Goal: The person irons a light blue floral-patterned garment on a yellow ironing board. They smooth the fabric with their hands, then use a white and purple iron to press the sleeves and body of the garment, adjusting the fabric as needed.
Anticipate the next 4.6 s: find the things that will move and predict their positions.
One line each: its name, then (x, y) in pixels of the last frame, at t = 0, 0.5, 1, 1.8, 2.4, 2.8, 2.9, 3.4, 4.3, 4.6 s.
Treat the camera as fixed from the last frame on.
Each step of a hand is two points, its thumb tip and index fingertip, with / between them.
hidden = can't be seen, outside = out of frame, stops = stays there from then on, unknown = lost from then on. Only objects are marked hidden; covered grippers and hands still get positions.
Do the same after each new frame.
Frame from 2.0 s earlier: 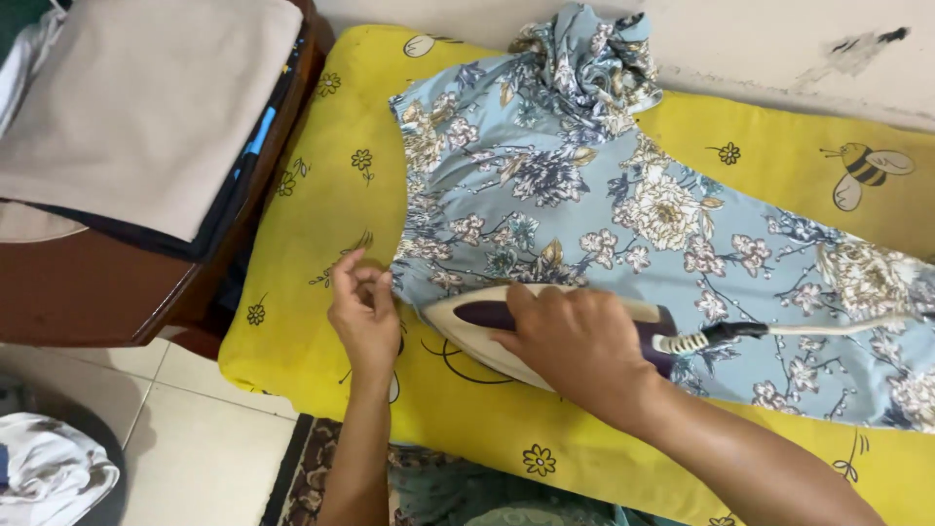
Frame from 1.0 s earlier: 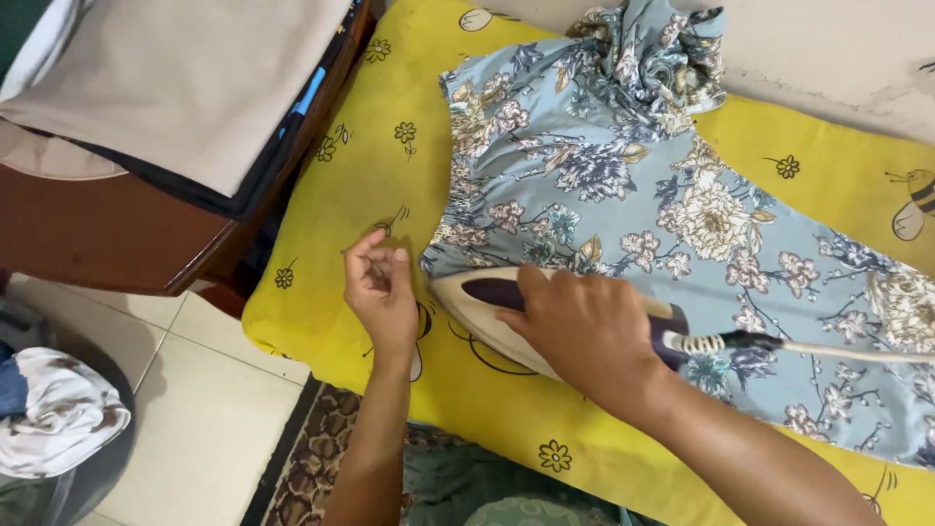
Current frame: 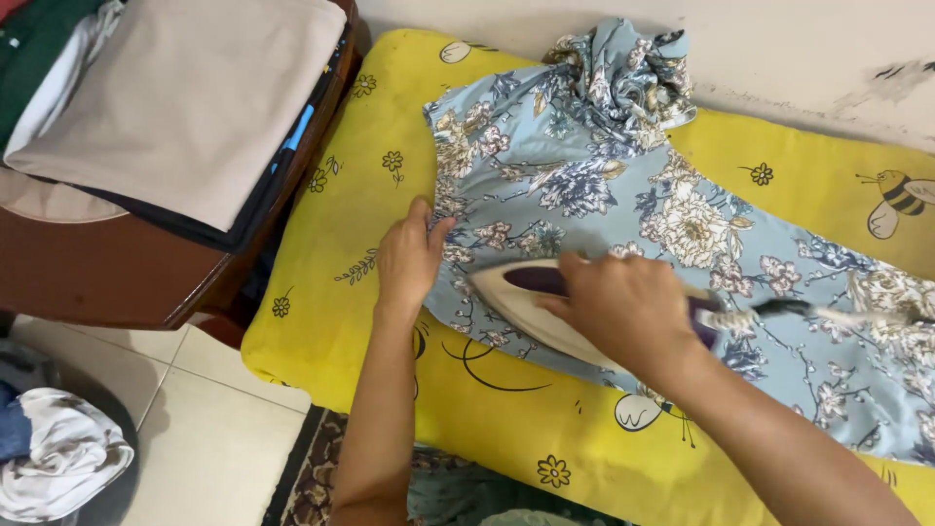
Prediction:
white and purple iron: (592, 310) (763, 376) (631, 296) (755, 309) (595, 231) (585, 210) (612, 260) (744, 206) (815, 238) (763, 328)
light blue floral garment: (650, 260) (649, 261) (632, 233) (640, 245) (638, 296) (640, 281) (648, 262) stops
left hand: (455, 221)/(432, 225) (458, 230)/(434, 212) (456, 195)/(430, 133) (455, 184)/(423, 126) (440, 187)/(409, 121) (441, 185)/(425, 116) (459, 186)/(454, 127) (538, 251)/(520, 194) stops
right hand: (542, 302)/(582, 279) (733, 360)/(788, 340) (585, 291)/(615, 264) (708, 307)/(773, 286) (545, 234)/(570, 202) (534, 207)/(569, 181) (556, 251)/(589, 226) (686, 182)/(751, 180) (762, 211)/(816, 200) (715, 311)/(767, 297)

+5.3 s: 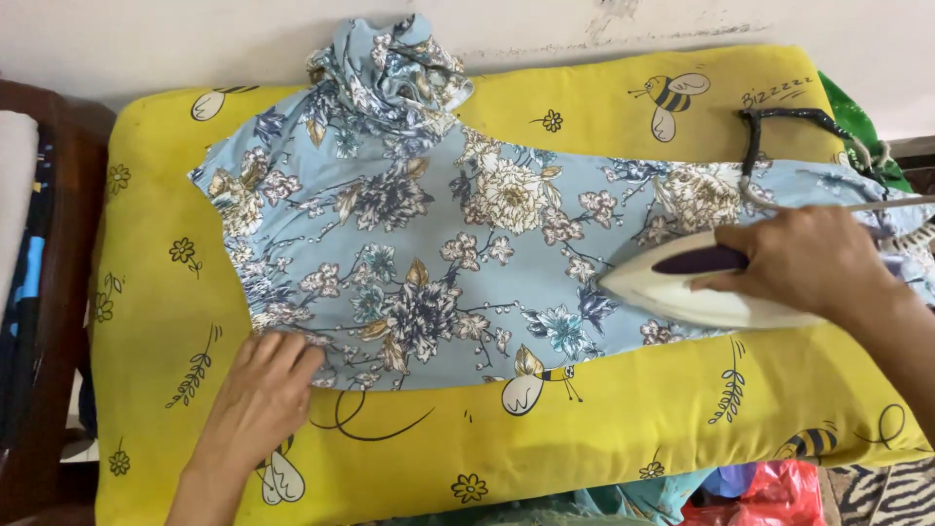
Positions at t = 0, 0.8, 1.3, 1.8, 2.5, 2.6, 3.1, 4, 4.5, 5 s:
white and purple iron: (730, 278) (621, 336) (740, 289) (699, 224) (769, 320) (792, 313) (555, 354) (586, 319) (480, 166) (493, 278)
left hand: (298, 384)/(319, 362) (264, 399)/(276, 385) (265, 392)/(273, 384) (266, 390)/(273, 386) (273, 383)/(268, 389) (275, 380)/(270, 388) (266, 385)/(268, 392) (304, 324)/(326, 309) (324, 239)/(296, 205) (319, 229)/(290, 200)
right hand: (700, 289)/(740, 249) (573, 363)/(623, 340) (687, 302)/(741, 272) (647, 218)/(697, 194) (739, 334)/(786, 316) (763, 321)/(815, 307) (511, 396)/(548, 364) (530, 361)/(568, 321) (434, 176)/(454, 134) (448, 296)/(466, 261)

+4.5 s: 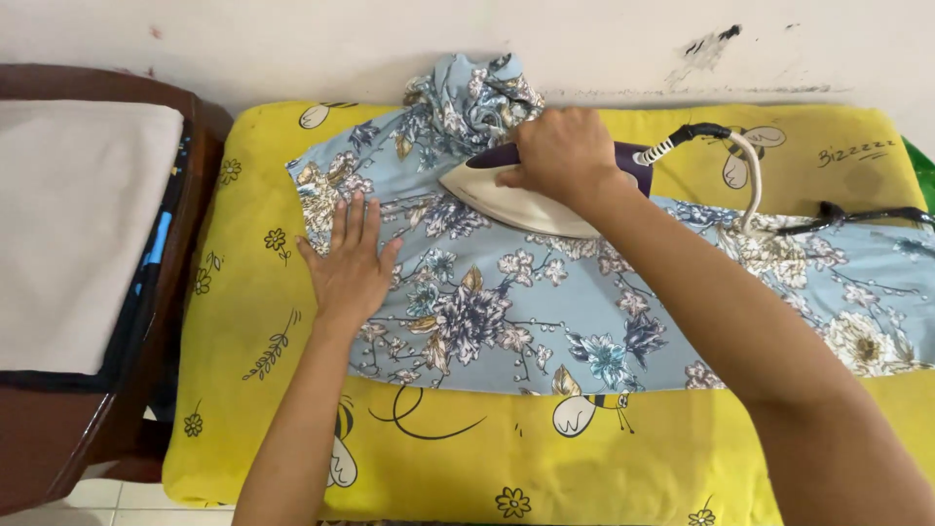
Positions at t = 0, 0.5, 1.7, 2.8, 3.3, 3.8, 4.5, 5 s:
white and purple iron: (548, 187) (550, 293) (623, 372) (576, 320) (570, 328) (610, 302) (585, 344) (630, 176)
light blue floral garment: (538, 269) (538, 269) (524, 273) (518, 264) (526, 265) (520, 259) (529, 268) (542, 267)
left hand: (396, 237)/(374, 203) (395, 227)/(370, 198) (286, 217)/(297, 191) (346, 238)/(321, 222) (343, 251)/(313, 204) (338, 230)/(309, 189) (340, 238)/(316, 189) (331, 238)/(308, 191)
right hand: (504, 192)/(527, 155) (506, 303)/(526, 273) (576, 397)/(618, 375) (543, 322)/(567, 296) (532, 326)/(567, 300) (569, 307)/(620, 282) (558, 351)/(576, 323) (590, 175)/(619, 144)

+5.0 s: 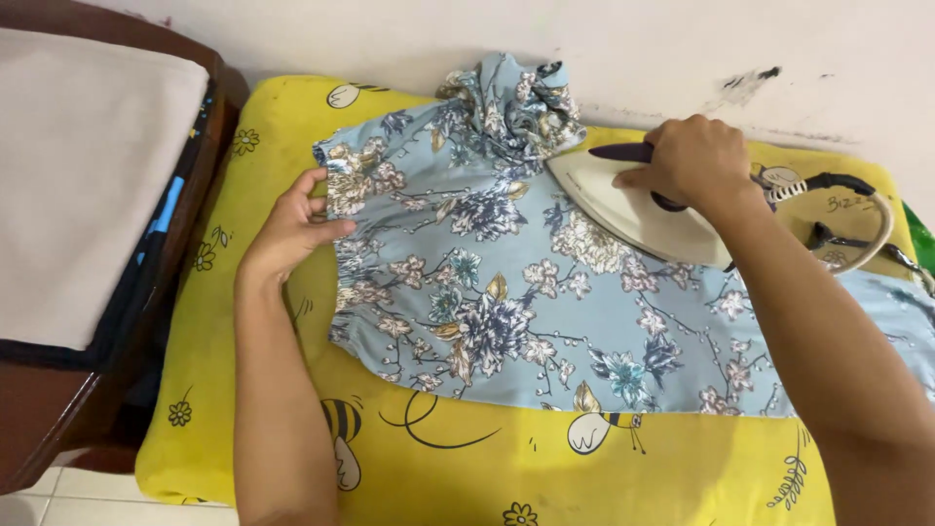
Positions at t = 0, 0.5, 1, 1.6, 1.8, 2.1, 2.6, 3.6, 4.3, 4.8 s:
white and purple iron: (657, 199) (761, 399) (717, 354) (766, 161) stops
light blue floral garment: (564, 279) (558, 279) (558, 280) (557, 283) (569, 286) (555, 300) (621, 322) (601, 298) stops
left hand: (343, 226)/(322, 175) (348, 224)/(325, 172) (349, 224)/(326, 173) (352, 224)/(313, 176) (386, 282)/(323, 217) (311, 276)/(277, 206) (430, 279)/(414, 214) (638, 230)/(656, 205) (836, 441)/(851, 392) (902, 418)/(881, 379)
right hand: (619, 193)/(648, 167) (741, 404)/(786, 397) (694, 343)/(742, 337) (700, 232)/(712, 182) (738, 404)/(714, 368) (739, 404)/(727, 395) outside outside outside outside

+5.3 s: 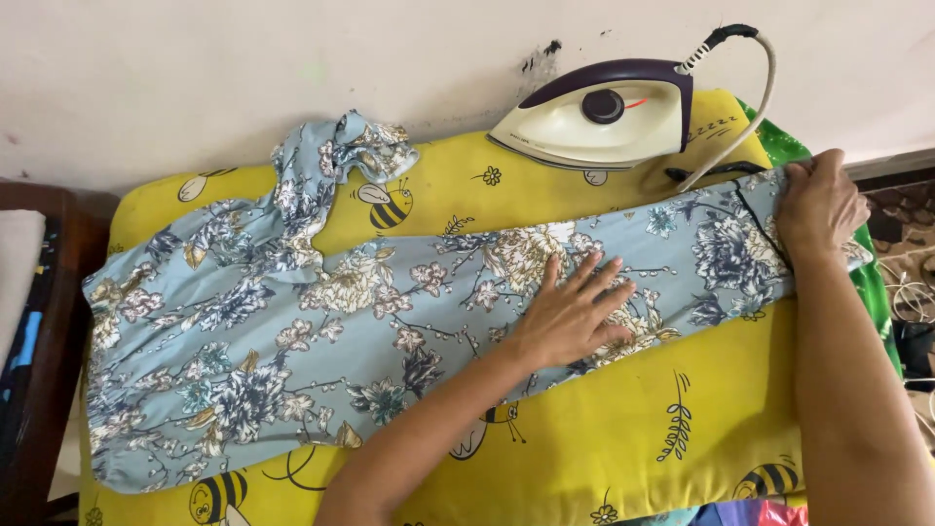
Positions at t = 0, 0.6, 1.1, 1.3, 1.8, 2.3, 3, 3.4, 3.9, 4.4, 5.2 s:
white and purple iron: (600, 115) (600, 115) (600, 115) (600, 115) (600, 115) (600, 115) (600, 115) (600, 115) (600, 115) (600, 115) (657, 249)
left hand: (629, 327)/(632, 279) (514, 228)/(499, 225) (525, 271)/(522, 244) (563, 306)/(561, 269) (653, 348)/(671, 304) (662, 344)/(684, 297) (664, 346)/(683, 296) (664, 345)/(682, 295) (658, 358)/(668, 302) (604, 440)/(612, 367) (359, 295)/(350, 268)
right hand: (792, 163)/(811, 171) (526, 299)/(523, 271) (559, 287)/(565, 241) (588, 286)/(601, 237) (790, 292)/(766, 283) (764, 304)/(764, 302) (811, 292)/(804, 284) (794, 280)/(802, 275) (689, 261)/(717, 224) (611, 239)/(622, 235) (572, 278)/(615, 237)

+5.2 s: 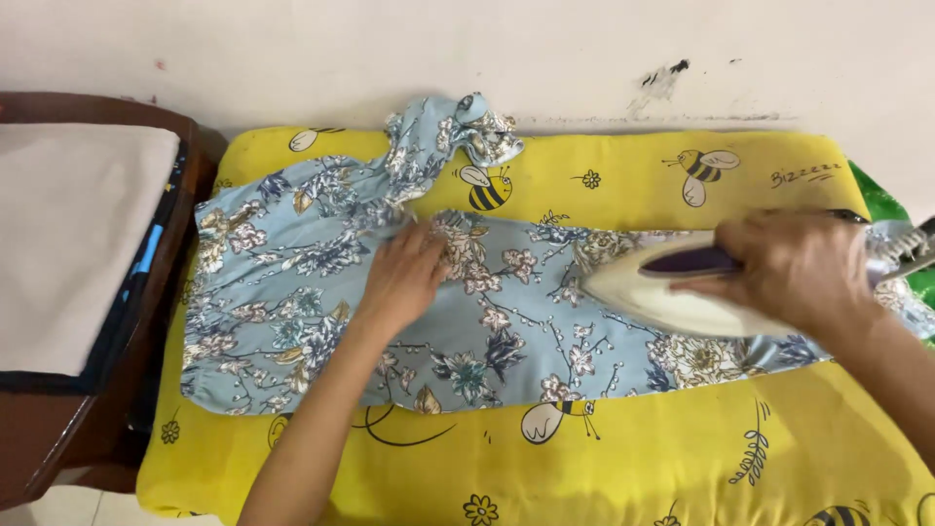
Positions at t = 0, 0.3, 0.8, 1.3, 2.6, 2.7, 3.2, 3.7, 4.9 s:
white and purple iron: (716, 281) (658, 268) (650, 329) (574, 265) (559, 372) (583, 371) (641, 359) (572, 261) (505, 240)
left hand: (450, 268)/(444, 240) (449, 246)/(436, 209) (451, 246)/(436, 209) (448, 245)/(435, 209) (342, 404)/(358, 408) (340, 403)/(358, 409) (354, 398)/(361, 407) (330, 411)/(365, 403) (381, 213)/(383, 170)
right hand: (679, 284)/(726, 253) (606, 263)/(656, 243) (601, 334)/(642, 306) (527, 280)/(562, 250) (509, 398)/(552, 372) (532, 399)/(579, 371) (582, 365)/(640, 343) (515, 263)/(563, 234) (456, 243)/(488, 208)

